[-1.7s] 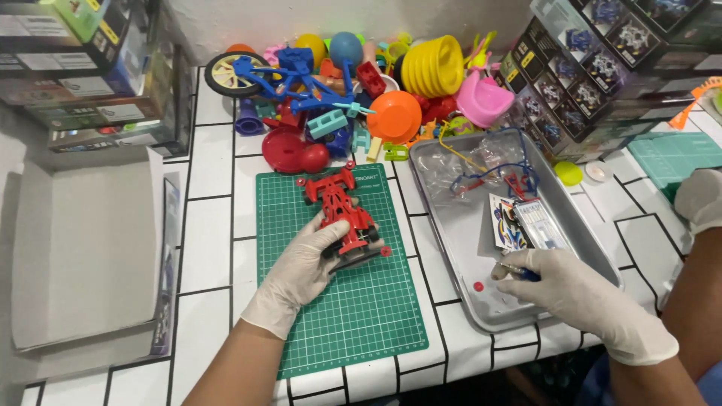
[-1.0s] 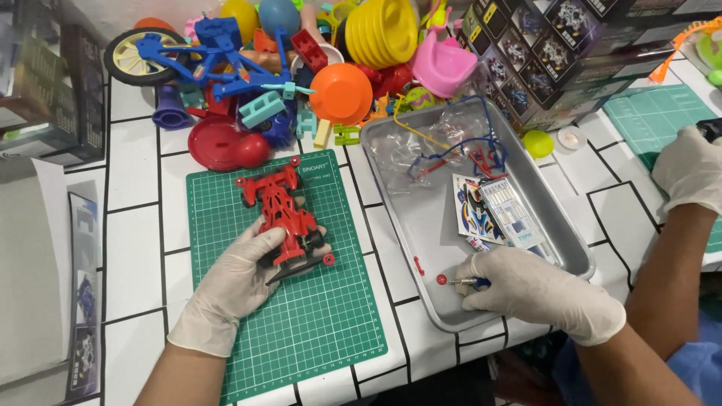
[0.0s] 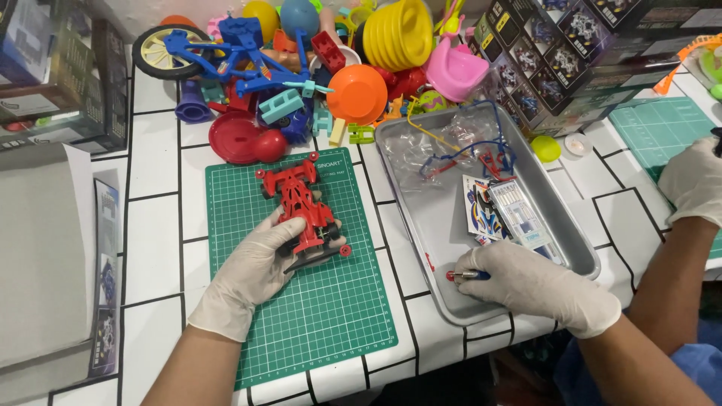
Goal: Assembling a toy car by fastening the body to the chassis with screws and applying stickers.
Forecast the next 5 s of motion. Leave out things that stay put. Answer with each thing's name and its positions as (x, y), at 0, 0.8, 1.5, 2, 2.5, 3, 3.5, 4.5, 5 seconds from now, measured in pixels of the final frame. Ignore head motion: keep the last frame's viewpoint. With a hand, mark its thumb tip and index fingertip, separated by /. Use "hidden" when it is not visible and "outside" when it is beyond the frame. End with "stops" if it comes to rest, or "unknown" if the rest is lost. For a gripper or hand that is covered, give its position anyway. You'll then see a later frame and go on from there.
red toy car: (302, 211) (301, 215) (306, 312) (334, 350) (344, 356) (345, 365) (344, 360) (332, 362) (323, 359)
blue-handled screwdriver: (476, 275) (476, 278) (474, 303) (504, 403) outside outside outside outside outside
left hand: (311, 219)/(310, 195) (301, 220)/(315, 200) (316, 354)/(338, 293) outside/(360, 311) outside/(373, 317) outside/(376, 331) outside/(372, 331) outside/(363, 314) outside/(355, 315)
right hand: (461, 289)/(452, 283) (461, 285)/(484, 293) (420, 326)/(434, 330) outside outside outside outside outside outside

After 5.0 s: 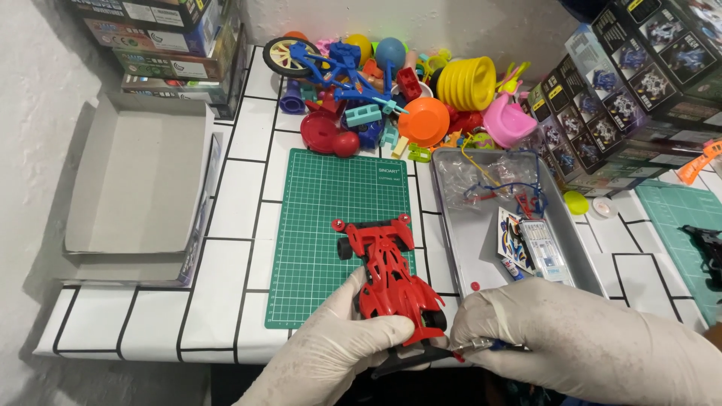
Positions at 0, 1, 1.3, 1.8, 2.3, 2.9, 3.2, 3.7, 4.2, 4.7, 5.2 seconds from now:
red toy car: (390, 284) (386, 278) (385, 275) (358, 262) (345, 311) (362, 349) (362, 349) (365, 349) (394, 355) (406, 355) (418, 361)
blue-handled screwdriver: (494, 344) (487, 341) (477, 333) (508, 279) (490, 308) (480, 337) (478, 331) (474, 325) (475, 323) stops
left hand: (412, 321)/(414, 266) (410, 317)/(414, 264) (409, 313)/(408, 258) (411, 313)/(382, 242) (419, 327)/(372, 284) (400, 318)/(410, 291) (399, 313)/(425, 287) (384, 325)/(410, 283) (403, 338)/(417, 283) (410, 353)/(409, 285) (442, 371)/(430, 365)
right hand: (460, 355)/(467, 363) (473, 347)/(460, 348) (464, 341)/(463, 337) (478, 287)/(465, 263) (476, 317)/(465, 265) (472, 341)/(465, 297) (473, 333)/(468, 293) (471, 329)/(465, 288) (468, 332)/(475, 302) (466, 331)/(472, 299) (460, 331)/(458, 297)

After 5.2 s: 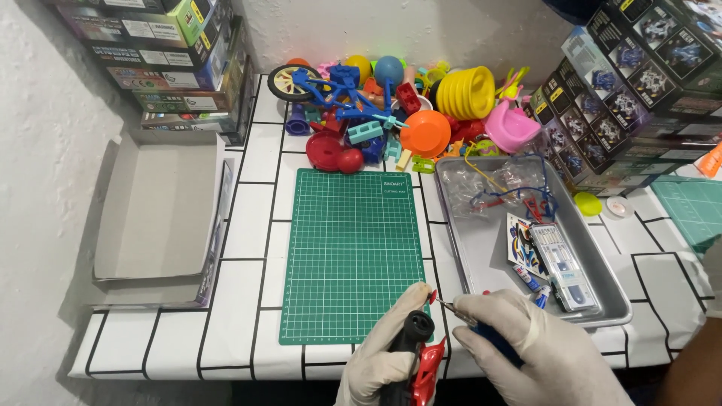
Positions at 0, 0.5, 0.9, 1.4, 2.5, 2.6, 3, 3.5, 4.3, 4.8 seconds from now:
red toy car: (415, 370) (415, 372) (420, 373) (422, 374) (420, 377) (407, 376) (390, 375) (394, 375) (401, 374) (411, 373)
blue-handled screwdriver: (485, 332) (490, 326) (460, 320) (493, 339) (504, 361) (509, 365) (482, 332) (460, 317) (456, 312) (494, 330)
left hand: (438, 379)/(428, 374) (434, 389)/(430, 381) (442, 385)/(437, 384) (441, 363)/(433, 307) (427, 381)/(427, 308) (400, 382)/(415, 301) (385, 353)/(415, 285) (392, 354)/(418, 289) (402, 358)/(425, 291) (410, 362)/(416, 316)
right hand: (465, 340)/(461, 305) (469, 333)/(454, 313) (468, 331)/(457, 324) (471, 346)/(455, 313) (465, 321)/(457, 349) (472, 333)/(454, 339) (489, 347)/(471, 309) (488, 346)/(475, 311) (513, 369)/(475, 320) (482, 342)/(468, 309)

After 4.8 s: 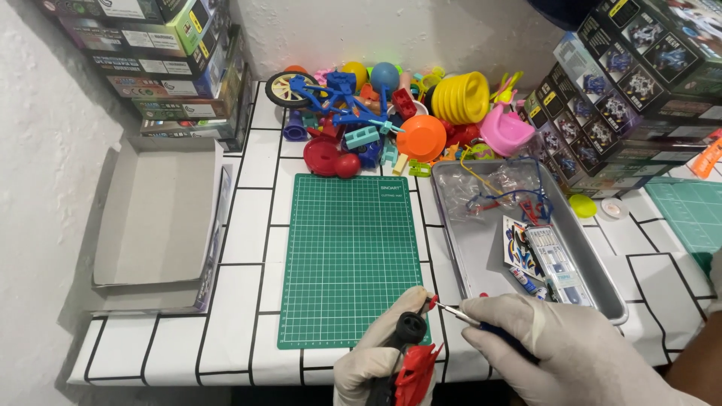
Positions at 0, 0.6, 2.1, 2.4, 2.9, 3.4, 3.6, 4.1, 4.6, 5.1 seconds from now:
red toy car: (407, 371) (348, 314) (355, 295) (356, 294) (359, 281) (358, 276) (357, 272) (381, 274) stops
blue-handled screwdriver: (490, 328) (506, 312) (480, 320) (481, 320) (484, 328) (489, 318) (497, 314) (499, 320) (495, 329) (505, 334)
left hand: (406, 360)/(413, 315) (406, 348)/(375, 288) (395, 332)/(385, 289) (397, 332)/(388, 291) (390, 312)/(387, 279) (389, 303)/(388, 275) (388, 298)/(391, 270) (410, 309)/(415, 276) (412, 326)/(417, 282) (413, 324)/(413, 280)
right hand: (477, 340)/(463, 308) (471, 330)/(461, 281) (447, 329)/(440, 309) (441, 332)/(432, 306) (447, 339)/(444, 294) (450, 332)/(451, 285) (459, 324)/(458, 302) (465, 326)/(460, 296) (458, 334)/(449, 314) (465, 335)/(446, 313)

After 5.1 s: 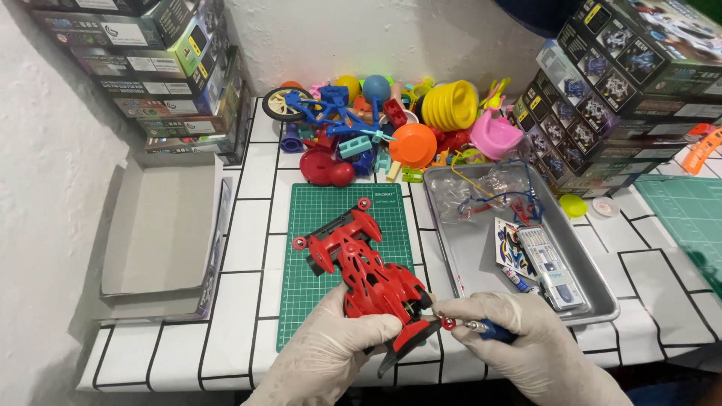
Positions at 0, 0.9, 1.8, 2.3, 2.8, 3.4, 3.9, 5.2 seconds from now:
red toy car: (370, 279) (348, 255) (343, 213) (332, 208) (331, 208) stops
blue-handled screwdriver: (492, 329) (527, 286) (505, 282) (424, 256) (404, 247) (406, 246) (402, 248) (400, 250)
small red roller: hidden (479, 295) (424, 263) (400, 248) (382, 238) (387, 239) (383, 239) (373, 232)
left hand: (403, 322)/(404, 281) (377, 279)/(380, 255) (338, 208)/(359, 202) (335, 211)/(348, 205) (337, 216)/(350, 201) (338, 214)/(356, 204) (338, 216)/(346, 198) (330, 210)/(343, 209)
right hand: (454, 332)/(436, 311) (498, 291)/(489, 273) (481, 288)/(489, 295) (402, 257)/(407, 252) (383, 247)/(388, 236) (384, 246)/(389, 230) (381, 250)/(386, 230) (379, 249)/(385, 234)

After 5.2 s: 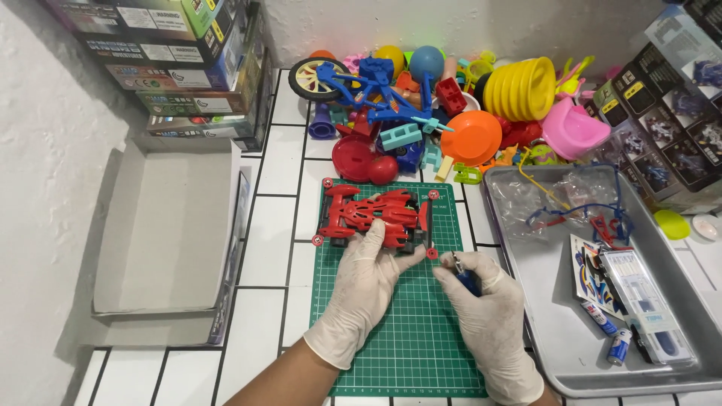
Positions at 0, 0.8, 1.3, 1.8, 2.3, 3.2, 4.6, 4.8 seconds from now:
red toy car: (373, 217) (373, 218) (409, 324) (412, 375) outside outside outside outside
blue-handled screwdriver: (466, 279) (494, 283) (540, 365) outside outside outside outside outside
small red roller: (432, 254) (430, 255) (492, 403) outside outside hidden hidden hidden
left hand: (379, 222)/(393, 220) (377, 220)/(386, 209) (421, 331)/(438, 316) (422, 381)/(435, 356) outside/(434, 386) outside/(432, 387) outside/(429, 378) outside/(430, 374)
right hand: (436, 274)/(445, 256) (466, 273)/(470, 248) (518, 367)/(516, 295) (551, 403)/(548, 382) outside/(507, 383) outside outside outside/(541, 394)

